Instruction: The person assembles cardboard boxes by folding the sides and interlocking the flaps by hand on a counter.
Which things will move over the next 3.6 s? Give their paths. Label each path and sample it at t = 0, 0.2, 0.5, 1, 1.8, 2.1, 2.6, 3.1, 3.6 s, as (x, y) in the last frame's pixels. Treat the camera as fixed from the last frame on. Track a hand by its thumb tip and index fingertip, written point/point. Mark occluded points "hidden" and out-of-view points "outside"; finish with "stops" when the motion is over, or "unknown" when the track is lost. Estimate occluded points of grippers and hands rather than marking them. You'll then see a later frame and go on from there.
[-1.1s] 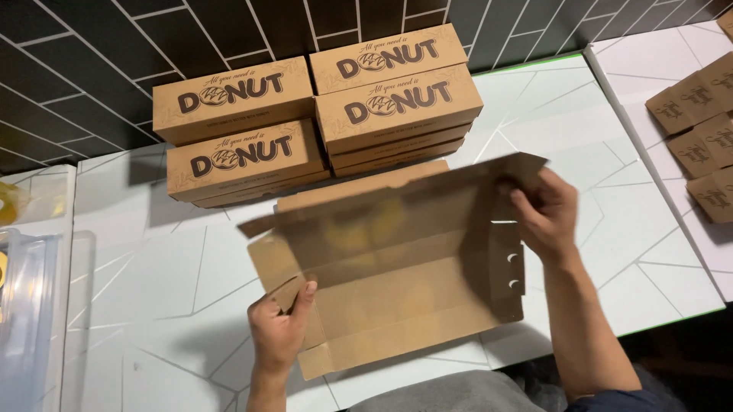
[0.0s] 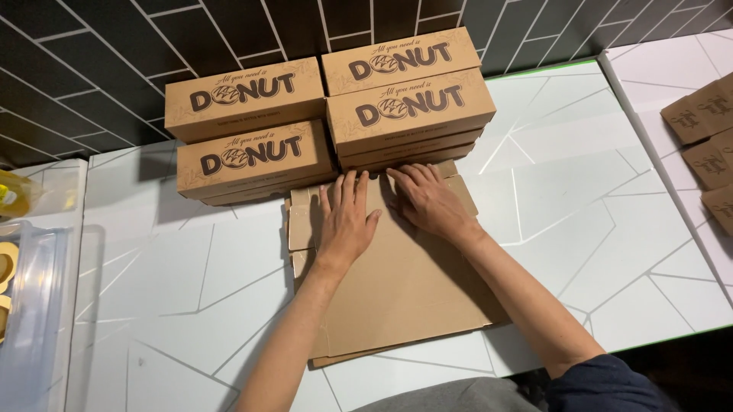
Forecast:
left hand: (379, 212)/(365, 175) (375, 211)/(356, 173) (374, 212)/(365, 188) (377, 235)/(376, 196) (378, 240)/(370, 203) (370, 233)/(365, 201) (357, 229)/(319, 204) (354, 228)/(327, 202) (371, 238)/(370, 202)
right hand: (403, 208)/(390, 172) (394, 202)/(386, 170) (403, 199)/(394, 180) (385, 230)/(381, 195) (384, 239)/(381, 197) (385, 235)/(379, 200) (402, 226)/(421, 193) (417, 226)/(430, 193) (381, 237)/(378, 200)

